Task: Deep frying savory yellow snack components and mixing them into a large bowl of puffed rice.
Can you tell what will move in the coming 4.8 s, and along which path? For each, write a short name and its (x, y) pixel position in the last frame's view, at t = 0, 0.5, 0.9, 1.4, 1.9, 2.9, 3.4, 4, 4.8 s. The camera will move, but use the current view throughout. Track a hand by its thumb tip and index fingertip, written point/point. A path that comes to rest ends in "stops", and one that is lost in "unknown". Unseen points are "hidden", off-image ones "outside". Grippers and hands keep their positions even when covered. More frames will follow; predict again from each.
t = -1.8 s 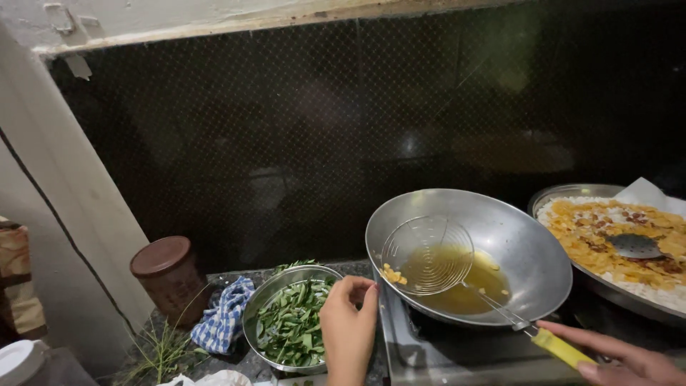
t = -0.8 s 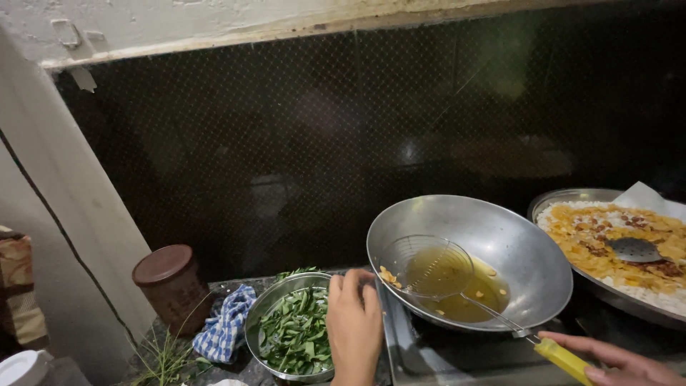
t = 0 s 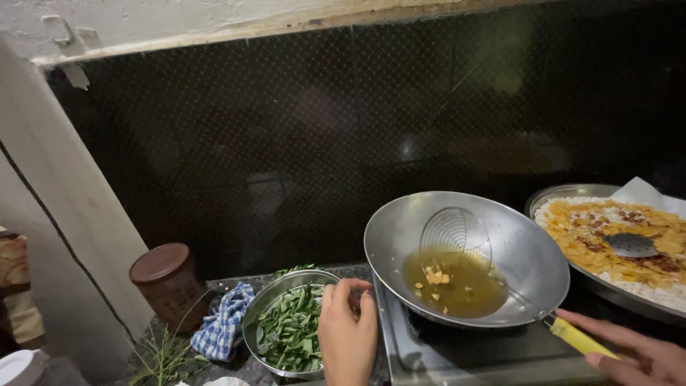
wire skimmer with yellow handle: (493, 274) (465, 283) (463, 286) (490, 257) (491, 262) (490, 271) (492, 261) (490, 269) (490, 274)
left hand: (366, 294)/(363, 283) (365, 298)/(364, 287) (365, 298)/(364, 286) (367, 297)/(365, 287) (372, 293)/(369, 290) (373, 297)/(369, 291) (373, 296)/(370, 293) (374, 299)/(371, 299) (375, 303)/(372, 302)
right hand: (585, 357)/(566, 319) (587, 368)/(550, 327) (575, 354)/(549, 330) (590, 333)/(566, 311) (596, 346)/(571, 317) (601, 354)/(575, 322) (592, 347)/(566, 319) (597, 355)/(568, 322) (601, 353)/(573, 325)

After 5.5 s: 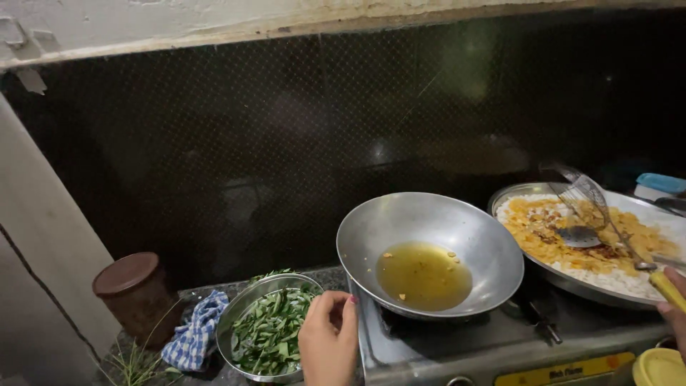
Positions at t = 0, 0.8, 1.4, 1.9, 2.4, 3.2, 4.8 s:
wire skimmer with yellow handle: (613, 225) (596, 228) hidden hidden hidden hidden hidden
left hand: (351, 301)/(348, 302) (348, 308)/(346, 309) (314, 334)/(312, 333) outside outside outside outside
right hand: (663, 300)/(670, 272) (621, 282)/(625, 254) unknown

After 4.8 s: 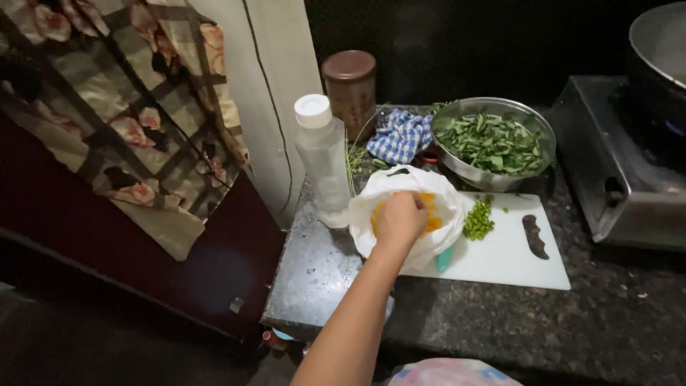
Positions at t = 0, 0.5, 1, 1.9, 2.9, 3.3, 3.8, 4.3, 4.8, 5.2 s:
white plastic bag of yellow flakes: (407, 218) (401, 226) (401, 226) (401, 226) (404, 240) (401, 243) (409, 242) (406, 241) (403, 232) (408, 236)
left hand: (419, 210)/(423, 206) outside outside outside (390, 249)/(387, 248) (410, 275)/(397, 244) (400, 245)/(402, 233) (408, 239)/(410, 229) (379, 224)/(392, 223) (376, 221)/(384, 220)

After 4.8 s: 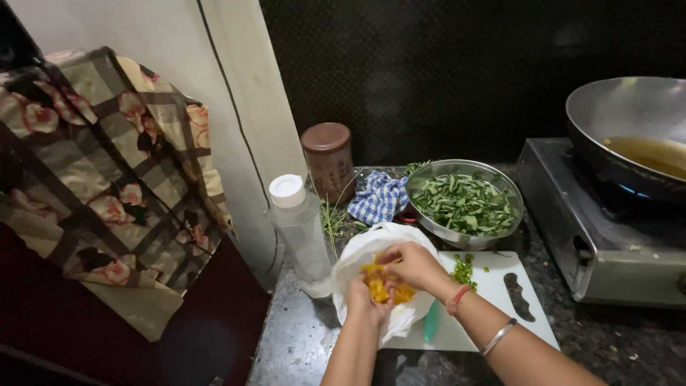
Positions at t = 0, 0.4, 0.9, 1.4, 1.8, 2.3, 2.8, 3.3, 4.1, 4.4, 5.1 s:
white plastic bag of yellow flakes: (386, 281) (390, 285) (400, 284) (398, 287) (394, 288) (386, 295) (395, 287) (385, 287) (390, 286) stops
handful of raw yellow flakes: (377, 288) (372, 291) (375, 290) (378, 292) (370, 289) (384, 294) (367, 257) (363, 253) (367, 270) (363, 273) (385, 275)
left hand: (364, 272)/(377, 271) (361, 270)/(368, 269) (365, 271)/(371, 266) (367, 273)/(374, 273) (358, 272)/(367, 269) (371, 274)/(383, 270) (359, 239)/(362, 242) (355, 235)/(358, 238) (359, 253)/(366, 252) (355, 256)/(362, 257) (372, 259)/(383, 253)
right hand: (387, 272)/(379, 264) (382, 309)/(375, 269) (402, 281)/(395, 267) (399, 298)/(406, 279) (401, 304)/(398, 292) (389, 286)/(382, 274) (414, 321)/(409, 321) (378, 316)/(374, 312) (391, 278)/(391, 272) (396, 280)/(392, 275) (394, 261)/(384, 251)

